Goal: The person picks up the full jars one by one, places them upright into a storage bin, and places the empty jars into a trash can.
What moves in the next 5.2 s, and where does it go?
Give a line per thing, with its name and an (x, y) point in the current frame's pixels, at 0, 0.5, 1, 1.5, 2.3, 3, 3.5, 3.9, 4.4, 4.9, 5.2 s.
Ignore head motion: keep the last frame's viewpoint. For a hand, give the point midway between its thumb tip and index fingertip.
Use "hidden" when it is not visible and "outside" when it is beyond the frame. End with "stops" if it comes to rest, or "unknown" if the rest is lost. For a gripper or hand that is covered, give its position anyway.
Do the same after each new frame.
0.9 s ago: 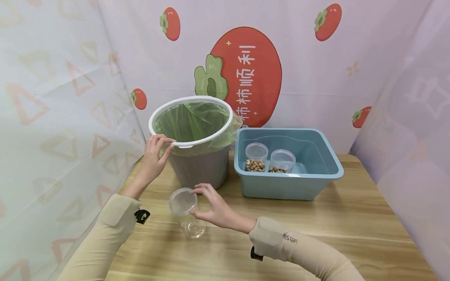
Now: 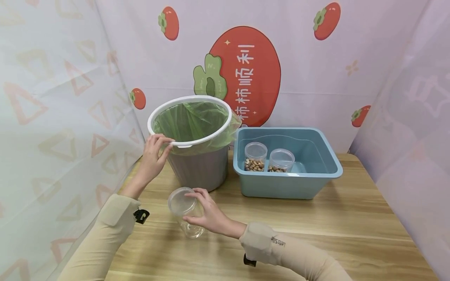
empty clear plastic jar with lid: (187, 213) (187, 213) (188, 213) (192, 209) (209, 183) (226, 158) (234, 131) (232, 107) (222, 96) (214, 107) (203, 127)
right hand: (184, 209) (183, 211) (185, 210) (191, 204) (214, 179) (239, 144) (254, 110) (257, 84) (241, 74) (228, 89) (227, 99)

